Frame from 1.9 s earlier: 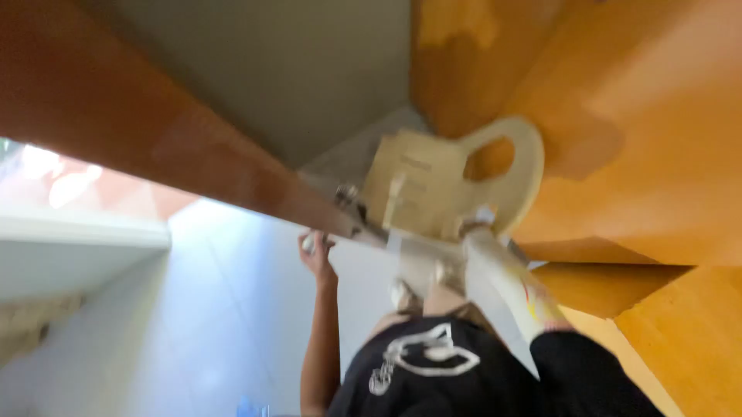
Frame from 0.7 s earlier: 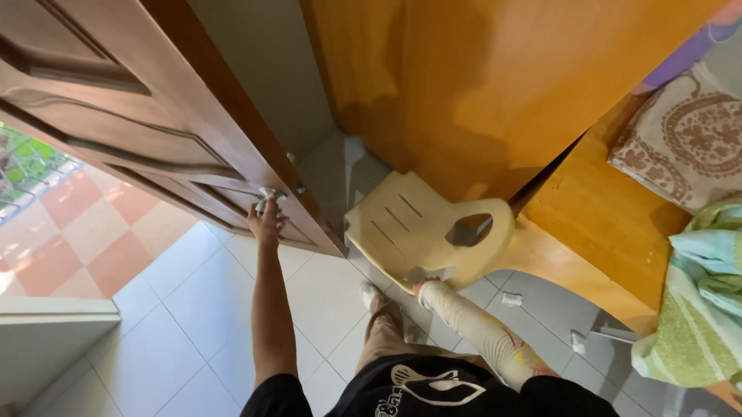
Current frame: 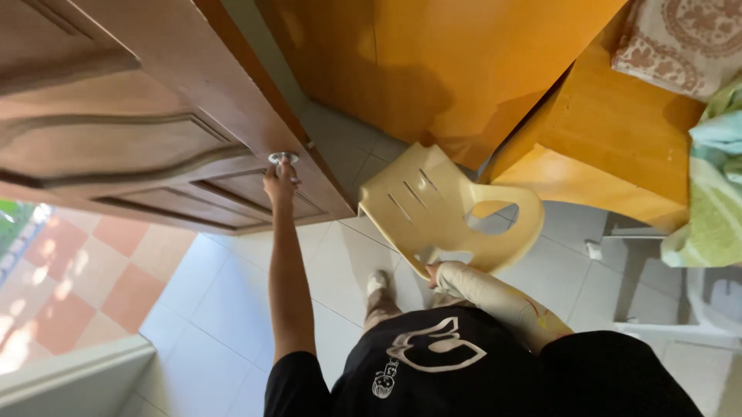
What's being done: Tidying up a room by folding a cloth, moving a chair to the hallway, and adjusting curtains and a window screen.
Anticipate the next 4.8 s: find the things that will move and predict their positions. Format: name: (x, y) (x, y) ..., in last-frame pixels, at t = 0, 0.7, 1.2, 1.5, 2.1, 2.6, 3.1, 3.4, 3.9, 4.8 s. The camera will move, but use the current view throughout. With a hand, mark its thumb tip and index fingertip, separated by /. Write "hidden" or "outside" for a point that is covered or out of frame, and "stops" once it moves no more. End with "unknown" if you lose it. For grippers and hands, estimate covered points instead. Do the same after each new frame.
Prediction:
beige plastic chair: (443, 213) (429, 223) (434, 222) (437, 224) (436, 230) (442, 233) (440, 236) (431, 252) (441, 289) (424, 314)
brown paneled door with silver knob: (156, 133) (173, 114) (188, 99) (192, 91) (191, 112) stops
left hand: (286, 158)/(283, 163) (272, 99)/(276, 108) (271, 82)/(276, 100) (267, 77)/(268, 90) (326, 213)/(321, 213) (330, 219)/(342, 224) (348, 253)/(352, 254) (351, 242)/(350, 245) (367, 248)/(357, 232) (364, 262)/(356, 246)
right hand: (425, 287)/(423, 265) (424, 290)/(425, 279) (424, 294)/(425, 282) (424, 298)/(427, 286) (425, 285)/(428, 280) (489, 279)/(494, 279) (482, 296)/(486, 288) (476, 326)/(484, 317) (510, 384)/(526, 392) outside

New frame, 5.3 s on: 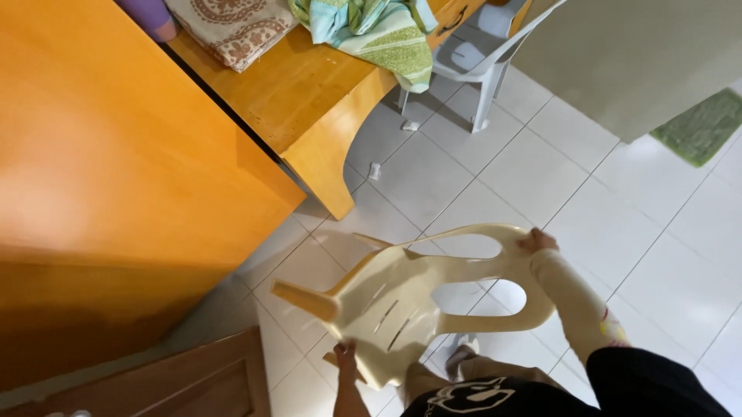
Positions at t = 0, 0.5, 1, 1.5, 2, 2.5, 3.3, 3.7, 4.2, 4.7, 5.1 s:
beige plastic chair: (423, 292) (415, 293) (480, 294) (609, 284) (699, 292) outside outside outside outside outside outside
left hand: (357, 331)/(343, 335) (326, 289)/(326, 304) (392, 244)/(377, 264) (512, 214)/(487, 222) (622, 198)/(583, 203) (710, 164)/(662, 168) outside outside outside outside outside
right hand: (517, 242)/(529, 237) (526, 250)/(536, 243) (620, 259)/(630, 258) outside outside outside outside outside outside outside outside

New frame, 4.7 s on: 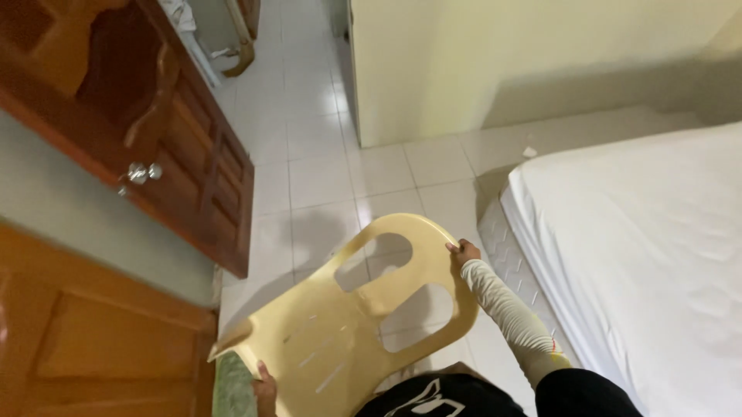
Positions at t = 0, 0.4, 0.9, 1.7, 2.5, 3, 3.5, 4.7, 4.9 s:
beige plastic chair: (354, 313) (355, 251) (321, 177) (299, 147) (273, 102) (273, 115) (261, 72) (196, 16) (183, 10)
left hand: (264, 343)/(264, 368) (266, 280)/(263, 303) (251, 226)/(250, 207) (253, 175)/(266, 202) (240, 146)/(238, 146) unknown
right hand: (447, 243)/(457, 246) (445, 185)/(454, 190) (394, 112)/(403, 116) (335, 80)/(338, 76) (283, 52)/(284, 49) (280, 60)/(280, 57) (249, 30)/(252, 27) (174, 5)/(169, 4) (163, 10)/(152, 8)

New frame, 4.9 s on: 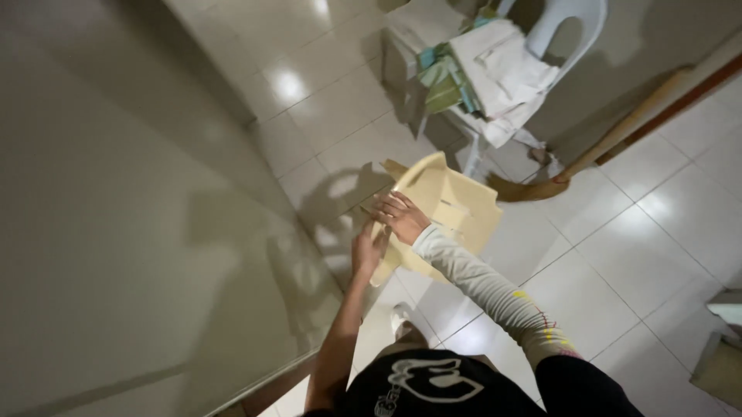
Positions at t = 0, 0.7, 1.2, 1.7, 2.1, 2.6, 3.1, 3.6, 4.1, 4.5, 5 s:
beige plastic chair: (438, 218) (340, 217) (328, 225) (342, 231) (357, 232) (494, 258) (494, 258) (494, 258) (494, 258) hidden hidden
left hand: (384, 234)/(374, 216) (302, 232)/(285, 231) (304, 268)/(290, 271) (301, 277)/(295, 279) (329, 265)/(322, 264) (416, 259)/(408, 258) (542, 265)/(518, 246) (575, 385)/(576, 362) outside outside outside
right hand: (388, 226)/(374, 215) (424, 285)/(417, 270) (415, 293)/(412, 282) (444, 307)/(443, 300) (452, 322)/(453, 314) (528, 350)/(545, 339) outside outside outside outside outside

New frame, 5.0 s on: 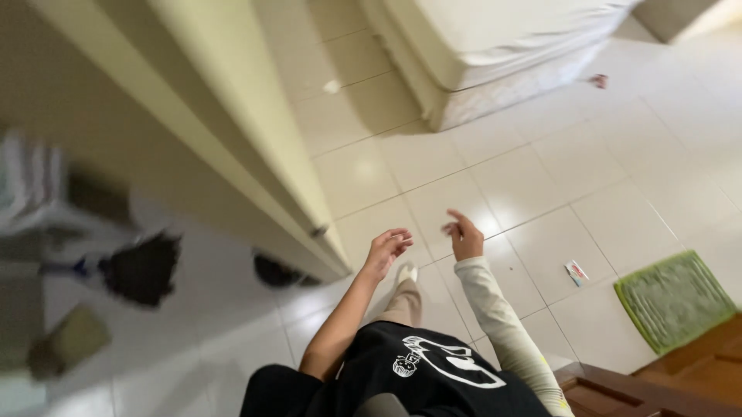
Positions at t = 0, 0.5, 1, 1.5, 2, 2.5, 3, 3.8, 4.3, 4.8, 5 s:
left hand: (399, 238)/(405, 231) (441, 150)/(442, 153) (523, 110)/(525, 111) (604, 85)/(603, 85) (639, 16)/(637, 16) outside outside outside outside outside outside
right hand: (452, 225)/(452, 210) (525, 189)/(527, 199) (622, 164)/(624, 156) (693, 122)/(692, 116) (741, 57)/(739, 52) outside outside outside outside outside outside

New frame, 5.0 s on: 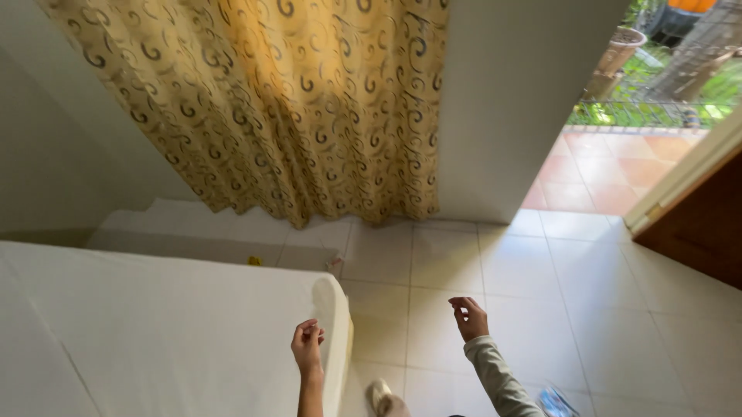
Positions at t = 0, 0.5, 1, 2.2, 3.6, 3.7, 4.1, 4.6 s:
gold swirl-patterned curtain panel: (359, 110) (359, 110) (359, 110) (368, 59) (415, 71) (417, 72) (404, 74) (405, 70)
left hand: (316, 326)/(317, 322) (296, 198)/(294, 194) (283, 124)/(279, 121) (260, 76)/(252, 68) (359, 79)/(356, 58) (364, 73)/(359, 53) (381, 69)/(381, 51) (414, 65)/(414, 50)
right hand: (456, 307)/(449, 301) (395, 218)/(391, 215) (387, 136)/(383, 135) (237, 38)/(226, 26) (340, 1)/outside (348, 1)/outside outside outside

